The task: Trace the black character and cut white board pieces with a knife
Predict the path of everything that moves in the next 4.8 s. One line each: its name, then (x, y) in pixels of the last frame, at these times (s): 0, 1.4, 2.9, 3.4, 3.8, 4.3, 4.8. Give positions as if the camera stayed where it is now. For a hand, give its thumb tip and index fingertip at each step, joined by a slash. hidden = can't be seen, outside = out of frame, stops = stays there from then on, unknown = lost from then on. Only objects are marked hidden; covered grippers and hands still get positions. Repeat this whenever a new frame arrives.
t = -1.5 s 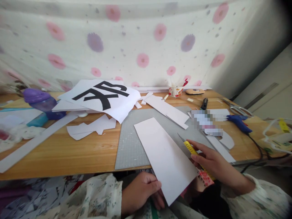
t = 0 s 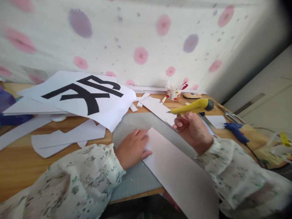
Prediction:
yellow utility knife: (192, 108) (174, 133) (178, 144) (181, 148) (185, 152) (189, 157) (194, 163)
left hand: (149, 152)/(148, 141) (156, 184)/(155, 146) (155, 182)/(154, 145) stops
right hand: (185, 113)/(187, 120) (159, 130)/(157, 125) (162, 138)/(159, 133) (165, 141)/(162, 136) (167, 145)/(164, 139) (171, 149)/(168, 143) (174, 153)/(171, 147)

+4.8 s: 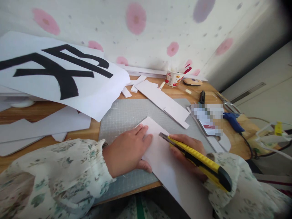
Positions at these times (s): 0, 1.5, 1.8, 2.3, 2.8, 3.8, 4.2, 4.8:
yellow utility knife: (196, 158) (203, 135) (177, 124) (174, 126) (174, 126) (172, 129) (173, 132) (182, 141)
right hand: (173, 146)/(170, 140) (179, 130)/(177, 124) (160, 121)/(159, 114) (156, 122)/(155, 115) (156, 122)/(154, 115) (155, 123)/(153, 118) (156, 125)/(153, 120) (162, 133)/(159, 127)

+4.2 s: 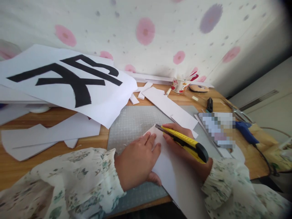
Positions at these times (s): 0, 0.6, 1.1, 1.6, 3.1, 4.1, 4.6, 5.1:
yellow utility knife: (183, 141) (192, 152) (201, 163) (211, 176) (179, 174) stops
left hand: (160, 189)/(157, 144) (159, 188)/(157, 146) (160, 187)/(157, 146) (161, 187)/(157, 147) (151, 148)/(149, 135) (148, 147)/(149, 135) stops
right hand: (165, 134)/(162, 129) (172, 143)/(168, 136) (178, 152)/(174, 144) (184, 161)/(178, 153) (237, 148)/(230, 146) unknown

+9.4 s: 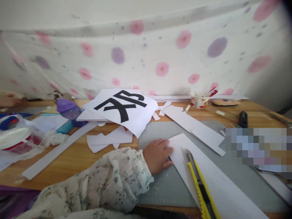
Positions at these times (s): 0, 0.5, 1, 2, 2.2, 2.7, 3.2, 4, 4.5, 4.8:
yellow utility knife: (201, 189) (201, 189) (201, 189) (199, 188) (201, 181) (208, 171) (206, 180) (211, 182) (274, 162) (227, 172)
wide tapered white board piece: (205, 181) (205, 181) (205, 181) (205, 181) (200, 185) (196, 187) (189, 204) (189, 215) (183, 175) (176, 138)
left hand: (172, 165)/(172, 151) (171, 164)/(172, 151) (167, 158)/(171, 149) (170, 160)/(170, 150) (167, 154)/(167, 146) (169, 155)/(167, 144) (170, 159)/(169, 148) (181, 217)/(169, 189) (177, 166)/(166, 160) (169, 141)/(163, 143)

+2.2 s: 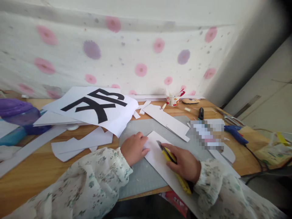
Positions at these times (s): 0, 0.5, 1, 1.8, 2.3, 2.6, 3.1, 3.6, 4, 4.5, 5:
yellow utility knife: (174, 166) (179, 156) (177, 163) (180, 164) (214, 140) (190, 153) (181, 152) (181, 141) (187, 160) (192, 152) (183, 169)
wide tapered white board piece: (173, 168) (171, 171) (166, 187) (165, 196) (160, 164) (154, 133) (156, 149) (154, 145) (151, 143) stops
left hand: (147, 149)/(147, 142) (149, 149)/(147, 140) (150, 153)/(149, 144) (159, 199)/(149, 179) (154, 157)/(146, 154) (148, 137)/(143, 140) (166, 164)/(158, 188) (161, 183)/(161, 183) (157, 177)/(160, 171) (156, 179)/(158, 173) (153, 189)/(158, 179)
right hand: (168, 163)/(161, 145) (171, 153)/(169, 148) (171, 163)/(168, 158) (170, 163)/(167, 157) (210, 128)/(206, 127) (180, 143)/(180, 142) (170, 148)/(171, 147) (171, 139)/(173, 133) (177, 143)/(172, 140) (175, 147)/(173, 149) (160, 153)/(159, 149)

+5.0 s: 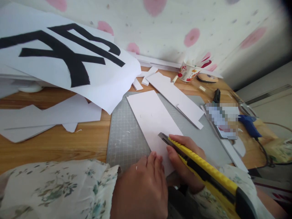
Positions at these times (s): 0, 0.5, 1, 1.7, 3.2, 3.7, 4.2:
yellow utility knife: (205, 173) (204, 174) (201, 186) outside outside (202, 180) (198, 185)
left hand: (154, 182)/(159, 167) (154, 183)/(158, 168) (157, 180)/(161, 165) (159, 180)/(163, 164) (157, 178)/(163, 166) (159, 179)/(160, 166) (161, 181)/(162, 167)
right hand: (170, 145)/(169, 139) (169, 146)/(168, 140) (168, 151)/(165, 147) (176, 177)/(173, 170) (190, 172)/(195, 162) (169, 148)/(169, 141) (167, 150)/(166, 145)

